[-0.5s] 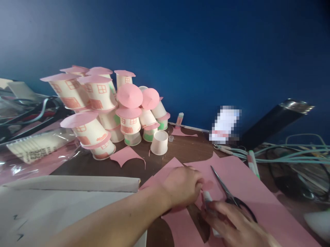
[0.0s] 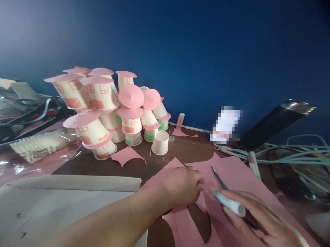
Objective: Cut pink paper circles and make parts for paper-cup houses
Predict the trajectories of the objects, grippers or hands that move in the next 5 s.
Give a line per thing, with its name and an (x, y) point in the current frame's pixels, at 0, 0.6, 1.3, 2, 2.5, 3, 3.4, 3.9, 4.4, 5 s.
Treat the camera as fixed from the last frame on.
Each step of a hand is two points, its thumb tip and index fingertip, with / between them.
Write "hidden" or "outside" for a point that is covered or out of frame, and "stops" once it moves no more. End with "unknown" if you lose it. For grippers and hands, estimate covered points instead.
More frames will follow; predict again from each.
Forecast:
white and blue glue tube: hidden (223, 195) (216, 195) (216, 193) (228, 189) (268, 176) (272, 179) (290, 186) stops
slit pink paper circle: (205, 188) (205, 188) (205, 187) (204, 187) (204, 188) (204, 187) (204, 189) (209, 185) (227, 186) (232, 182)
left hand: (199, 185)/(197, 191) (199, 185)/(197, 191) (200, 186)/(198, 191) (199, 187)/(197, 192) (200, 186)/(198, 191) (199, 184)/(198, 189) (200, 184)/(200, 190) (202, 181)/(202, 189) (218, 199)/(226, 196) (218, 177)/(213, 183)

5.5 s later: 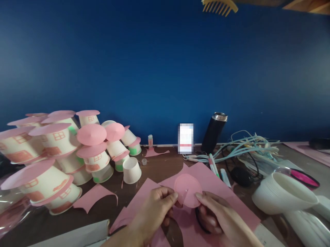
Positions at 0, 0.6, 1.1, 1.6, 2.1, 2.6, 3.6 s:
slit pink paper circle: (187, 190) (188, 190) (188, 190) (188, 190) (187, 190) (189, 190) (192, 196)
left hand: (178, 190)/(178, 204) (179, 193)/(179, 205) (180, 193)/(181, 207) (182, 194)/(181, 207) (186, 200)/(179, 206) (186, 199)/(184, 206) (190, 206)/(187, 210)
right hand: (196, 192)/(204, 211) (195, 190)/(203, 211) (195, 191)/(203, 211) (194, 192)/(203, 211) (193, 193)/(201, 213) (191, 197)/(193, 208) unknown

